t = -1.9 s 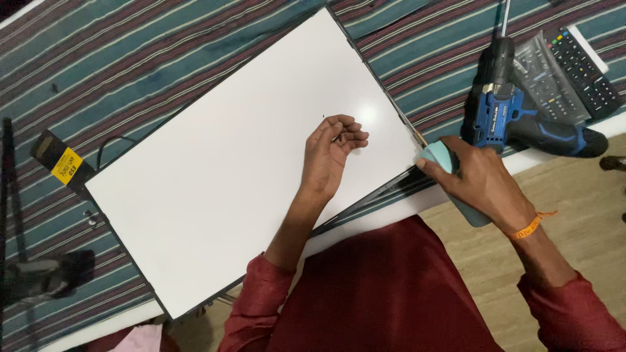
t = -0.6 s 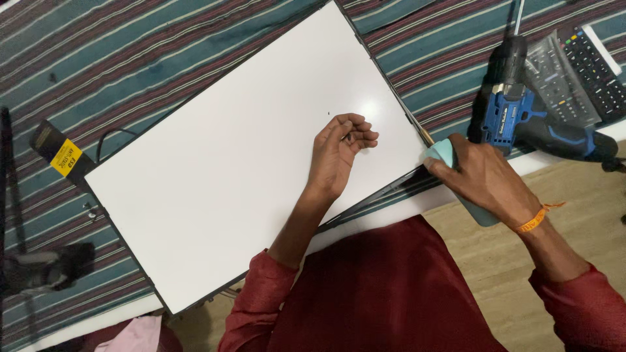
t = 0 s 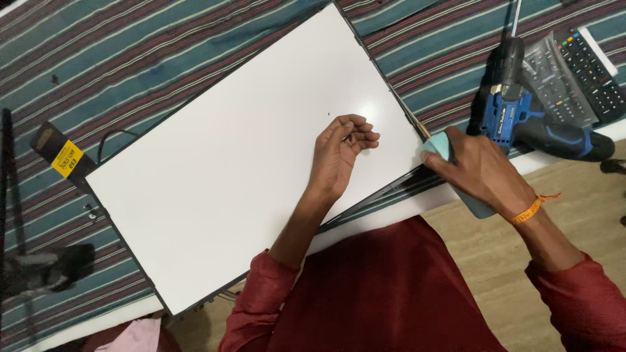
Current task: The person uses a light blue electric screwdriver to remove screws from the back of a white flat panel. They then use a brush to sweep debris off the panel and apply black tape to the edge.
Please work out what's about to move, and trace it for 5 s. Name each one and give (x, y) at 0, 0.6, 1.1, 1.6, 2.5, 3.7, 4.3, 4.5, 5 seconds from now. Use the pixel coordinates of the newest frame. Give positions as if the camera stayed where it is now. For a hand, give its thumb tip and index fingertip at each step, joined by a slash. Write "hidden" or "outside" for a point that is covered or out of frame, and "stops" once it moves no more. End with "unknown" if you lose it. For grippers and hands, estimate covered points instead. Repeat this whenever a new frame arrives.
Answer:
light blue electric screwdriver: (453, 169) (446, 165) (442, 157) (444, 163) (443, 156) (439, 154) (436, 151) stops
right hand: (425, 157)/(449, 156) (420, 150)/(445, 155) (416, 144)/(439, 147) (418, 150)/(446, 151) (410, 146)/(441, 144) (411, 140)/(441, 144) (406, 136)/(435, 135) (407, 137)/(437, 137) (403, 134)/(433, 132)

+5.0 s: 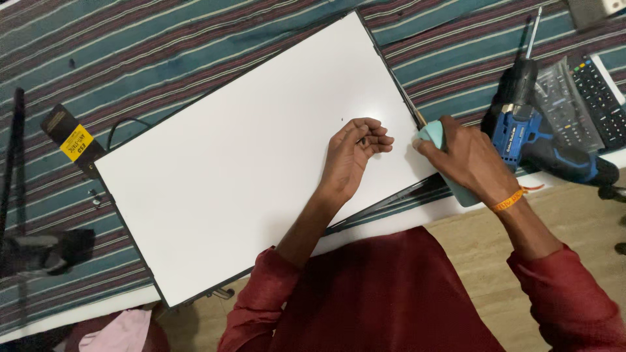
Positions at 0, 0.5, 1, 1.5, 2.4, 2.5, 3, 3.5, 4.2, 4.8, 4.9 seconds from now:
light blue electric screwdriver: (445, 159) (442, 197) (439, 210) (426, 199) (444, 179) (439, 179) (434, 188) (403, 189) (385, 170) (382, 165) (383, 163)
left hand: (364, 127)/(377, 126) (349, 113)/(369, 111) (354, 147)/(363, 144) (333, 154)/(339, 142) (304, 112)/(307, 119) (324, 118)/(331, 129) (351, 119)/(354, 141) (349, 111)/(360, 112) (347, 108)/(361, 106) stops
right hand: (417, 143)/(447, 144) (415, 189)/(428, 161) (416, 219)/(424, 183) (409, 210)/(420, 181) (428, 182)/(442, 161) (424, 181)/(435, 161) (427, 171)/(422, 171) (414, 149)/(384, 155) (402, 131)/(374, 140) (399, 127)/(374, 137) (400, 125)/(374, 136)

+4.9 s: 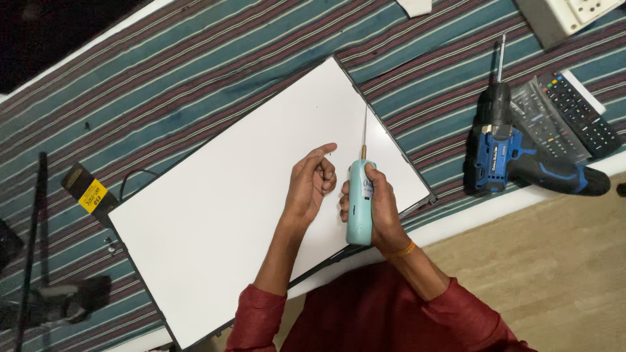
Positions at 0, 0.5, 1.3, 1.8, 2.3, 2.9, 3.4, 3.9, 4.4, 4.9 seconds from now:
light blue electric screwdriver: (360, 200) (358, 196) (355, 183) (353, 177) (359, 181) (361, 179) (368, 184) (363, 179) (365, 179) (360, 168)
right hand: (371, 164)/(350, 175) (367, 160)/(347, 171) (362, 147)/(345, 160) (360, 141)/(342, 155) (365, 146)/(347, 160) (369, 145)/(349, 160) (369, 146)/(349, 159) (369, 143)/(349, 157) (368, 141)/(347, 154) (362, 131)/(343, 145)

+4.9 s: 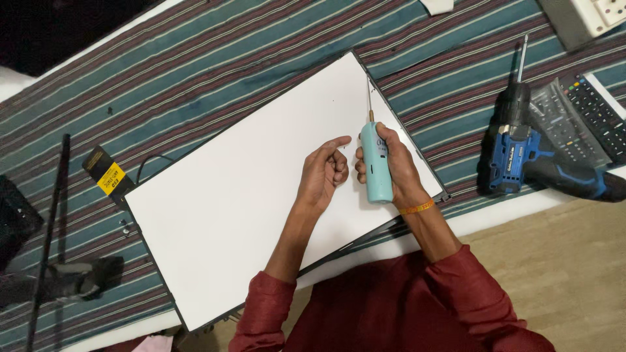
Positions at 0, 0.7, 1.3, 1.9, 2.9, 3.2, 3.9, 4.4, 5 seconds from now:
light blue electric screwdriver: (377, 162) (374, 152) (374, 151) (374, 151) (369, 147) (370, 145) stops
right hand: (381, 125)/(361, 139) (379, 115)/(359, 130) (382, 113)/(359, 128) (379, 114)/(358, 130) (375, 112)/(354, 128) (374, 111)/(354, 127) (376, 110)/(354, 126) (375, 107)/(355, 122) (373, 106)/(354, 121)

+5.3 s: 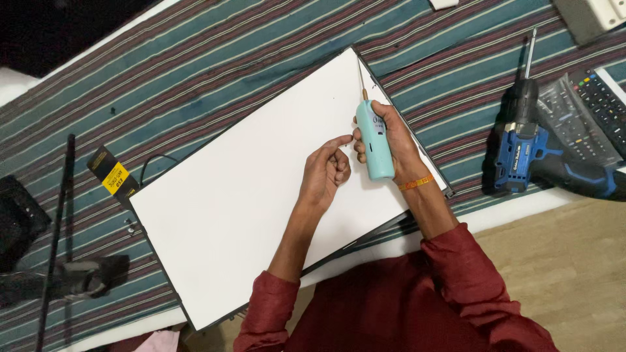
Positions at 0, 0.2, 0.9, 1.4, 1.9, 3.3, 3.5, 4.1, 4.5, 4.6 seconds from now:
light blue electric screwdriver: (374, 139) (376, 140) (373, 138) (369, 134) (392, 174) (442, 218) (431, 187) (427, 188) (418, 227) (422, 233)
left hand: (334, 144)/(352, 141) (334, 145)/(352, 141) (333, 144)/(351, 139) (332, 145)/(350, 140) (324, 136)/(339, 127) (230, 66)/(237, 63) (251, 58)/(255, 60) (188, 81)/(207, 90) (131, 207)/(155, 200) (130, 203)/(156, 199)
right hand: (376, 103)/(357, 119) (380, 100)/(354, 117) (376, 101)/(355, 119) (373, 95)/(352, 113) (367, 151)/(369, 147) (419, 200)/(420, 185) (409, 171)/(415, 157) (407, 170)/(412, 161) (397, 204)/(400, 187) (402, 211)/(405, 193)

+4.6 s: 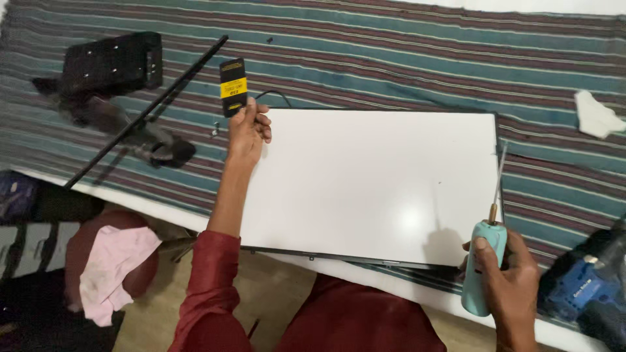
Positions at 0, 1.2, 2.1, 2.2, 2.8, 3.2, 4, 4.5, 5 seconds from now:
light blue electric screwdriver: (484, 266) (544, 343) outside outside outside outside outside (560, 273) (573, 194)
left hand: (249, 101)/(264, 112) (548, 98)/(530, 119) (278, 258)/(282, 256) (270, 253)/(279, 252) (327, 270)/(332, 270) (488, 310)/(484, 305) outside (500, 188)/(493, 177) (484, 91)/(471, 91)
right hand: (479, 238)/(483, 228) (559, 317)/(561, 303) outside outside outside outside outside (569, 238)/(546, 239) (565, 156)/(554, 180)

